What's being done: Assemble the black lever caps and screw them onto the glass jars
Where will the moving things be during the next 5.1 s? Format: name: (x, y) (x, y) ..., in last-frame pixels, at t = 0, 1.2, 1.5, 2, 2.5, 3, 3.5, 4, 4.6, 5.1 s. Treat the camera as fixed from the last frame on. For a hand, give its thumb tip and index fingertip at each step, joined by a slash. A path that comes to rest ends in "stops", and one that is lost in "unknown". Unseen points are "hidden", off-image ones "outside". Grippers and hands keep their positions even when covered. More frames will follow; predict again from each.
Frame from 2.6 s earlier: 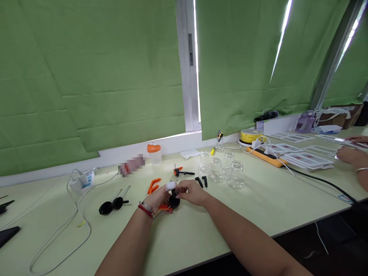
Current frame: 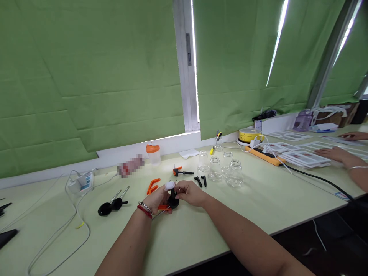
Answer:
black cap with orange lever and metal spout: (173, 201) (173, 201) (173, 201) (173, 201) (173, 201) (173, 202) (173, 202) (173, 201) (172, 200) (172, 189)
left hand: (174, 183)/(180, 191) (174, 183)/(179, 191) (174, 183)/(179, 192) (174, 183)/(179, 192) (174, 183)/(180, 191) (174, 183)/(179, 192) (174, 184)/(178, 193) (173, 182)/(179, 191) (174, 183)/(179, 193) (182, 194)/(178, 183)
right hand: (177, 199)/(175, 194) (175, 199)/(178, 193) (175, 199)/(178, 193) (176, 199)/(176, 193) (177, 198)/(177, 194) (177, 199)/(175, 193) (176, 199)/(176, 195) (176, 199)/(175, 193) (176, 198)/(176, 193) (179, 191)/(178, 188)

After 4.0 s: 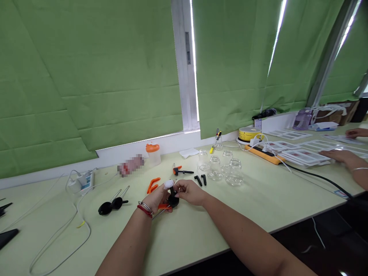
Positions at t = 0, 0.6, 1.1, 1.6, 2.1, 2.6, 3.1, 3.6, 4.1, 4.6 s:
black cap with orange lever and metal spout: (173, 200) (172, 199) (172, 188) (172, 186) (172, 186) stops
left hand: (173, 181)/(179, 190) (173, 182)/(178, 191) (182, 193)/(178, 182) (182, 196)/(175, 177) (182, 195)/(175, 179) (182, 195)/(175, 179) (181, 195)/(176, 180) stops
right hand: (176, 198)/(175, 192) (176, 197)/(175, 192) (178, 190)/(177, 187) stops

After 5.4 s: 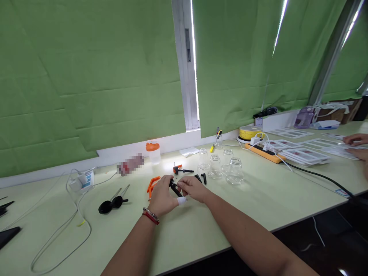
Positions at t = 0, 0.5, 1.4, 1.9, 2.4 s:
black cap with orange lever and metal spout: (174, 186) (174, 181) (166, 180) stops
left hand: (181, 197)/(176, 178) (181, 197)/(173, 171) (172, 180)/(165, 172) (169, 178)/(167, 175) (168, 179)/(167, 176)
right hand: (178, 184)/(178, 189) (176, 190)/(180, 193) (177, 193)/(180, 190) (177, 195)/(179, 191) (176, 196)/(178, 193)

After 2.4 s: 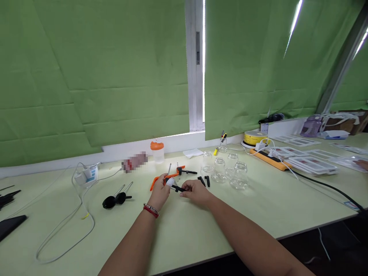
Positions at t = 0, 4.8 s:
black cap with orange lever and metal spout: (169, 181) (164, 171)
right hand: (180, 196)/(182, 192) (162, 203)/(163, 203)

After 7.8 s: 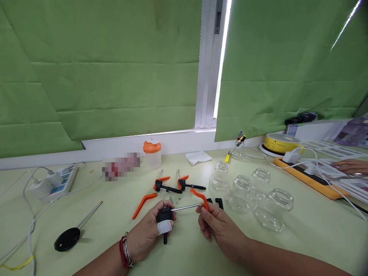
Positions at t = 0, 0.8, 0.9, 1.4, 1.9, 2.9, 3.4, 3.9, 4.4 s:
black cap with metal spout: (165, 215) (166, 216) (166, 217) (170, 222) (170, 223) (171, 225) (172, 226) (173, 230) (173, 231)
curved orange lever: (202, 197) (198, 200) (197, 201) (194, 205) (193, 211) (190, 215) (190, 217) (189, 219) (189, 220)
left hand: (175, 223)/(174, 209) (177, 225)/(175, 210) (177, 227)/(176, 211) (181, 234)/(178, 216) (180, 232)/(180, 216) (183, 236)/(181, 216) (183, 239)/(181, 216) (184, 243)/(183, 219) (186, 246)/(184, 220)
right hand: (201, 207)/(198, 215) (198, 210)/(196, 219) (198, 211)/(196, 220) (195, 217)/(195, 225) (193, 224)/(195, 235) (192, 229)/(193, 239) (192, 232)/(192, 240) (191, 235)/(190, 242) (191, 237)/(190, 244)

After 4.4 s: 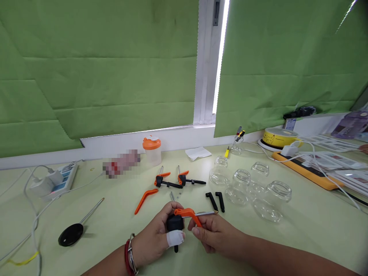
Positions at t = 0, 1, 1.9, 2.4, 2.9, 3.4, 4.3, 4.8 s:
left hand: (187, 236)/(185, 212) (186, 237)/(187, 210) (184, 237)/(182, 215) (184, 239)/(180, 217) (185, 241)/(179, 220) (186, 241)/(178, 221) (188, 246)/(175, 225) (187, 242)/(173, 222)
right hand: (192, 229)/(191, 235) (192, 230)/(191, 236) (193, 230)/(192, 237) (193, 231)/(192, 239) (192, 233)/(191, 241) (193, 234)/(192, 240) (192, 237)/(194, 243) (194, 228)/(190, 241)

